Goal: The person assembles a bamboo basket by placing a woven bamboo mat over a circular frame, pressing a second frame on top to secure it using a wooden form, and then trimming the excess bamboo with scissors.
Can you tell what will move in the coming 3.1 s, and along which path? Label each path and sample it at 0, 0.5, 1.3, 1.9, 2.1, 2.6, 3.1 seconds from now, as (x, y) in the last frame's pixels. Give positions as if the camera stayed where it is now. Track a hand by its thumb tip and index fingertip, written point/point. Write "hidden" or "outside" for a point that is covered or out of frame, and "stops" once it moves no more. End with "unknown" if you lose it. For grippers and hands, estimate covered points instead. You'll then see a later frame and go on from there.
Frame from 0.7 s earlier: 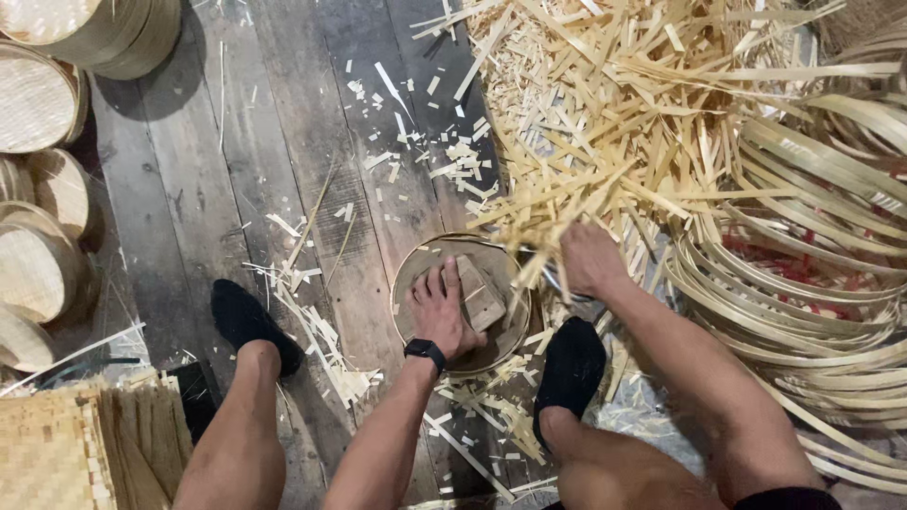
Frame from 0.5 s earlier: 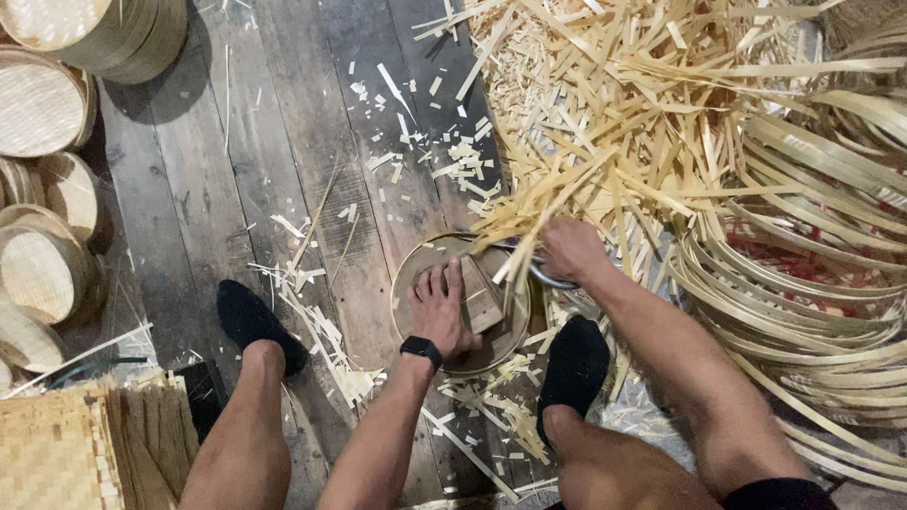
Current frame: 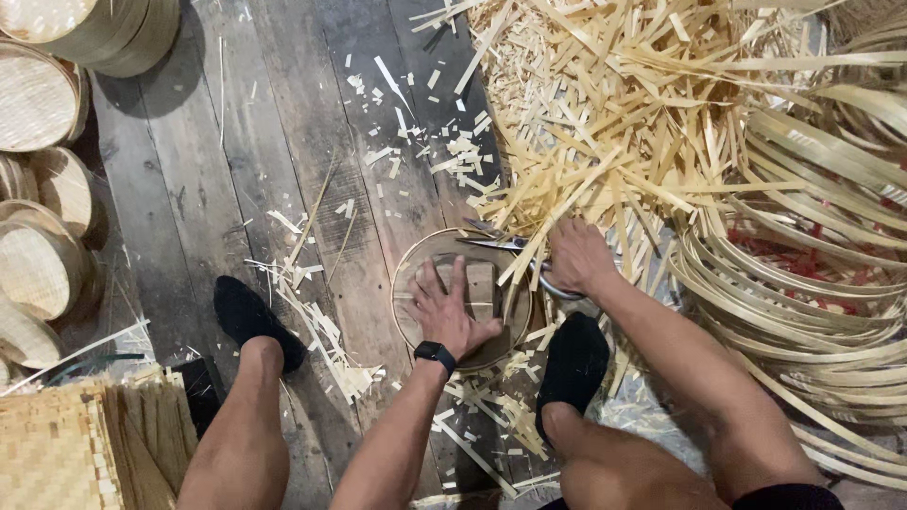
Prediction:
metal scissors: (527, 252) (531, 254) (603, 290) (599, 229) (591, 235) stops
thin bamboo hoop: (462, 300) (462, 303) (461, 309) (461, 309) (461, 309) (470, 318) (470, 316)
round wooden form with block: (465, 299) (465, 303) (465, 308) (470, 318) stops
bunch of bamboo mat trimmings: (564, 198) (568, 193) (670, 150) stops
single yellow bamboo strip: hidden (461, 237) (461, 237) (462, 242) (507, 235) hidden hidden
left hand: (499, 328)/(459, 258) (492, 343)/(472, 264) (485, 352)/(478, 272) (468, 237)/(441, 237) (478, 193)/(485, 202) (486, 252)/(479, 248) (444, 231)/(437, 230)
right hand: (551, 265)/(565, 237) (548, 259)/(561, 245) (614, 294)/(625, 294) (590, 257)/(613, 251) (578, 273)/(605, 251) (528, 299)/(534, 298) (529, 306)/(540, 304)

